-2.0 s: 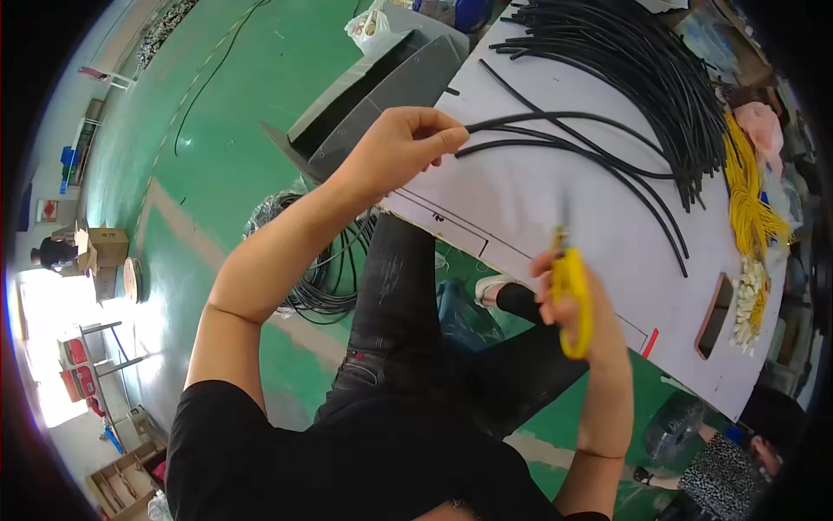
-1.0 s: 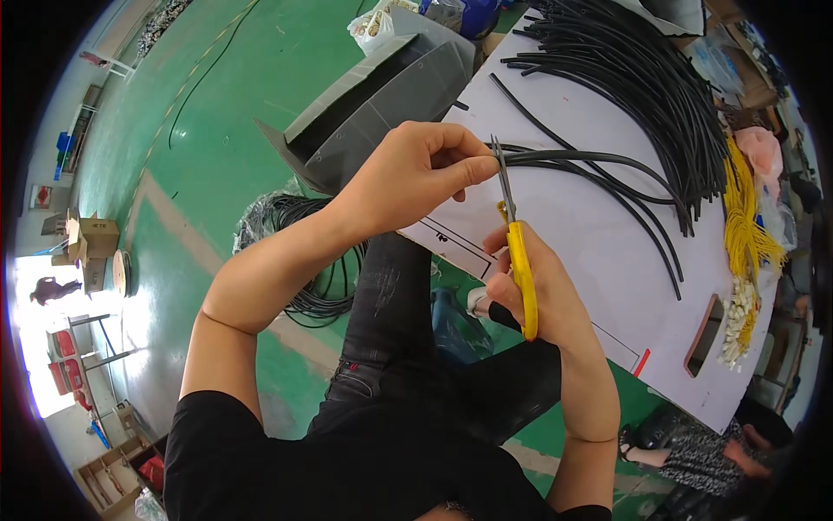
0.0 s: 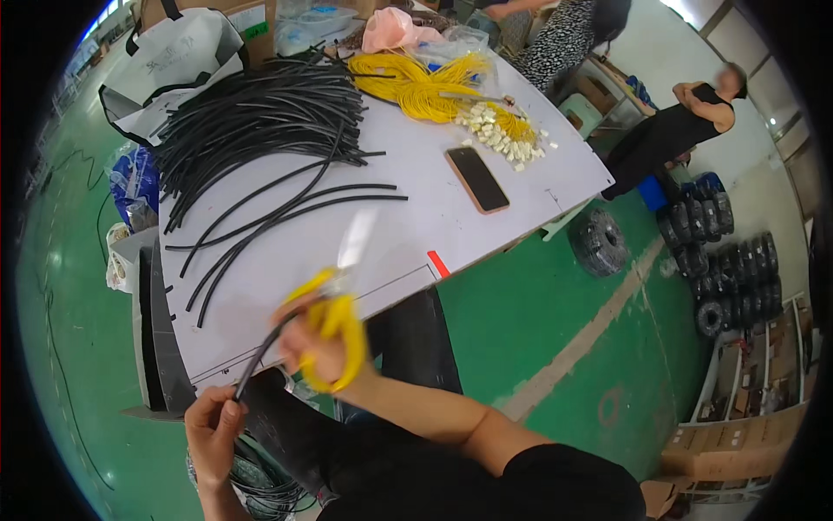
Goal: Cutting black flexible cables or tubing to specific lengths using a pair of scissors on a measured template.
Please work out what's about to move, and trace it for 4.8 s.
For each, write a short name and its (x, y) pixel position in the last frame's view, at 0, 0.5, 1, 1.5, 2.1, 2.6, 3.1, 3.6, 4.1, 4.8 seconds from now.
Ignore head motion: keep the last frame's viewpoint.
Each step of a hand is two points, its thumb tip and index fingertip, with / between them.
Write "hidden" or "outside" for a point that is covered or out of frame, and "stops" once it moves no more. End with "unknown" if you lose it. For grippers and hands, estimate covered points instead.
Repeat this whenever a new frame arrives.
yellow-handled scissors: (333, 310) (458, 301) (454, 297) (452, 298) (452, 302) (454, 287) (456, 297) (456, 299) (468, 275) (459, 301)
black tubing piece: (267, 345) (332, 344) (339, 342) (340, 337) (338, 342) (324, 343) (314, 353) (313, 356) (294, 346) (314, 360)
left hand: (234, 407)/(239, 402) (202, 413)/(202, 408) (211, 416)/(210, 413) (207, 411)/(205, 407) (207, 411)/(204, 408) (193, 430)/(189, 428) (200, 419)/(196, 412) (201, 418)/(198, 412) (199, 403)/(198, 394) (193, 424)/(190, 417)
right hand: (290, 326)/(291, 317) (447, 290)/(447, 292) (438, 288)/(439, 290) (438, 286)/(437, 287) (438, 291)/(435, 292) (443, 274)/(439, 270) (446, 285)/(446, 291) (447, 287)/(450, 286) (462, 264)/(451, 274) (458, 291)/(451, 286)

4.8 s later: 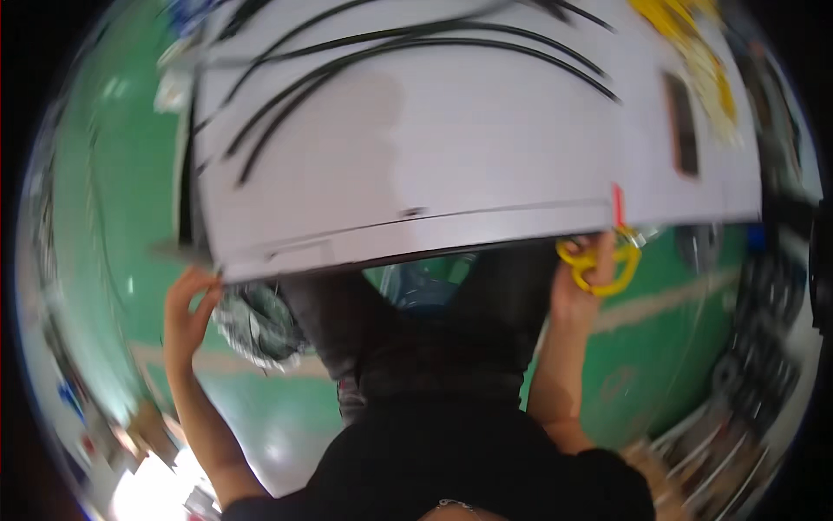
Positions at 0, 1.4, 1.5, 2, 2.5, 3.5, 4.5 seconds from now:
yellow-handled scissors: (607, 258) (607, 256) (606, 257) (606, 260) (713, 88) (286, 204) (587, 254)
black tubing piece: (410, 258) (400, 244) (400, 244) (397, 253) (421, 10) (403, 12) (412, 8)
left hand: (218, 294)/(216, 285) (192, 289)/(190, 287) (193, 288)/(189, 287) (213, 288)/(210, 281) (205, 181)/(218, 185) (197, 165)/(215, 171) (265, 333)/(266, 325)
right hand: (613, 246)/(607, 233) (594, 236)/(588, 234) (595, 237)/(589, 235) (606, 241)/(598, 237) (694, 70)/(683, 78) (257, 274)/(299, 208) (540, 223)/(514, 209)

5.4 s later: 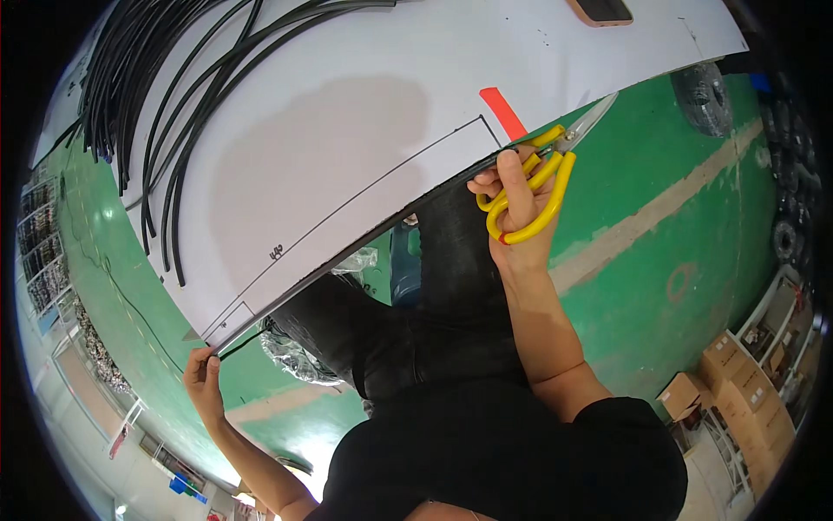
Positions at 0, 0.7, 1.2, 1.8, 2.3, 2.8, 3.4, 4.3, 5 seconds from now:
yellow-handled scissors: (538, 176) (545, 176) (561, 169) (565, 143) (563, 151) (280, 37) (207, 324) (214, 310) (234, 325)
black tubing piece: (351, 249) (353, 252) (367, 247) (375, 203) (374, 212) (217, 101) (210, 92) (215, 94) (214, 85)
left hand: (213, 358)/(213, 355) (213, 357)/(212, 355) (225, 351)/(222, 344) (225, 352)/(223, 341) (224, 353)/(221, 345) (164, 296)/(175, 288) (149, 319)/(163, 306) (155, 320)/(166, 312) (229, 364)/(221, 340)
right hand: (507, 155)/(507, 157) (509, 157)/(512, 159) (550, 147)/(551, 152) (553, 122)/(543, 131) (549, 128)/(545, 133) (238, 62)/(282, 45) (210, 379)/(229, 307) (214, 347)/(231, 302) (227, 350)/(224, 336)

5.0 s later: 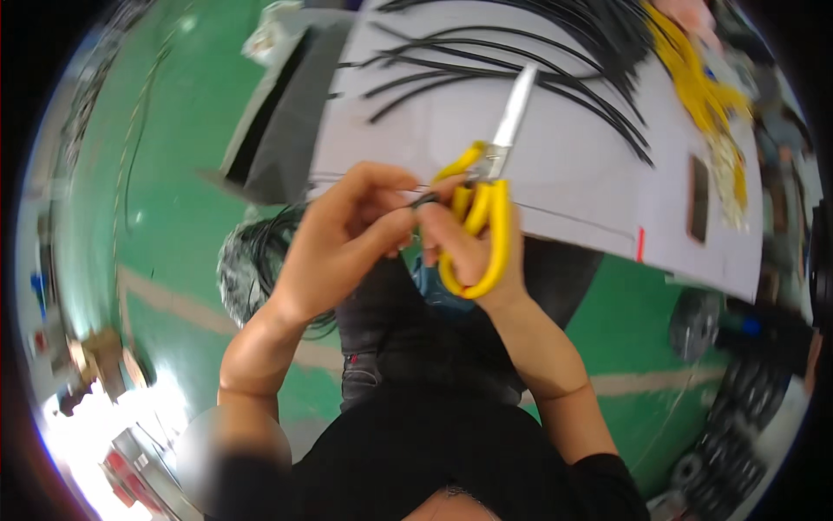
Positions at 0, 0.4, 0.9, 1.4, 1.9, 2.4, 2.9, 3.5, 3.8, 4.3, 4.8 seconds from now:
yellow-handled scissors: (484, 202) (608, 300) (625, 313) (699, 281) (725, 241) (629, 312) (622, 285) (624, 286) (622, 285) (618, 295) (629, 281)
black tubing piece: (422, 201) (459, 298) (514, 304) (460, 257) outside (500, 279) (513, 267) (521, 260) (526, 259) (526, 267) (457, 235)
left hand: (405, 220)/(412, 196) (343, 264)/(337, 262) (461, 322)/(452, 310) (274, 331)/(274, 314) (162, 365)/(154, 350) (395, 342)/(398, 313) (392, 288)/(393, 279) (385, 277)/(377, 266) (384, 273)/(374, 265) (352, 277)/(348, 269) (291, 217)/(293, 208)
right hand: (432, 209)/(436, 197) (606, 283)/(598, 282) (637, 311)/(628, 285) (711, 269)/(711, 255) (744, 252)/(743, 237) (630, 294)/(625, 288) (616, 264)/(614, 266) (616, 264)/(617, 265) (614, 265)/(614, 266) (610, 269)/(613, 269) (634, 267)/(629, 267)

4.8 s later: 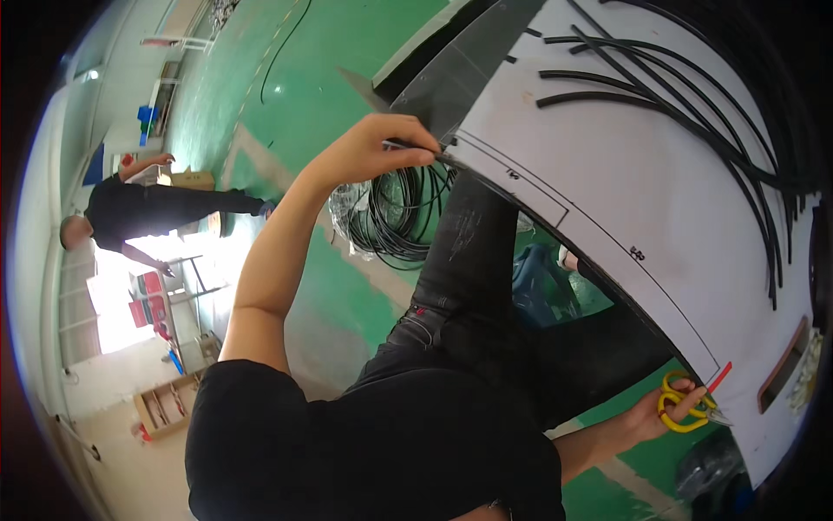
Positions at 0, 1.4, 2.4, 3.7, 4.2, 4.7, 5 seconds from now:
yellow-handled scissors: (690, 404) (768, 280) (590, 185) (680, 405) (680, 406) (679, 413) (682, 405)
black tubing piece: (579, 258) (689, 84) (704, 97) (705, 83) stops
long black tubing: hidden hidden hidden (616, 293) (615, 293) (608, 292) (595, 278)
left hand: (429, 159)/(435, 152) (532, 77)/(531, 83) (541, 87)/(541, 92) (432, 160)/(431, 153) (424, 158)/(425, 148) (416, 155)/(417, 147) (414, 161)/(415, 155)
right hand: (702, 395)/(699, 391) (783, 305)/(751, 254) (543, 196)/(572, 194) (692, 385)/(691, 383) (692, 384)/(690, 381) (691, 390)/(691, 387) (692, 391)/(694, 389)

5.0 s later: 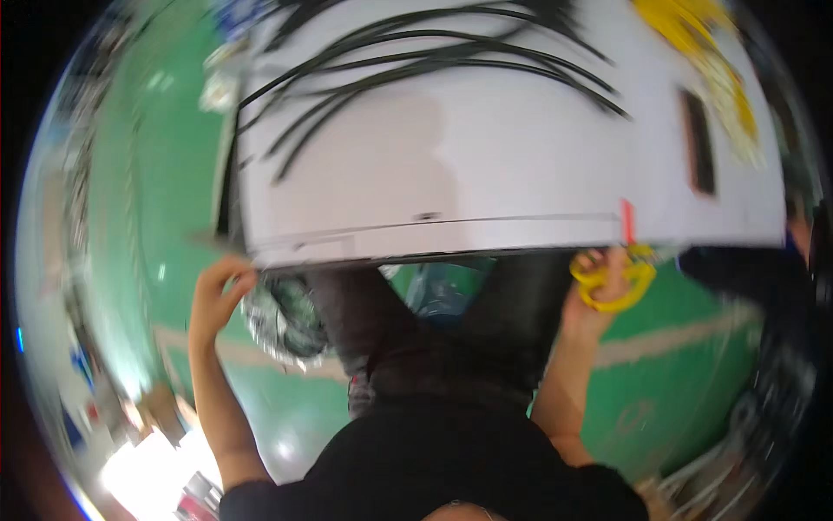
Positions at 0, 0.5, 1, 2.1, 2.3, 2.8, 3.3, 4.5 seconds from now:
yellow-handled scissors: (622, 274) (639, 268) (622, 270) (617, 271) (618, 274) (673, 263) (430, 201) (357, 182)
long black tubing: (429, 258) (417, 249) (448, 253) (451, 247) (450, 249) (429, 236) (376, 78) (374, 57)
left hand: (252, 280)/(251, 275) (260, 264)/(261, 255) (254, 270)/(250, 263) (245, 267)/(239, 264) (242, 267)/(235, 265) (230, 274)/(230, 271) (264, 156)/(275, 159) (264, 149)/(273, 150)
right hand: (619, 256)/(621, 251) (640, 250)/(631, 251) (614, 251)/(614, 250) (609, 247)/(609, 245) (607, 251)/(606, 249) (672, 232)/(669, 230) (409, 206)/(414, 200) (337, 205)/(352, 193)

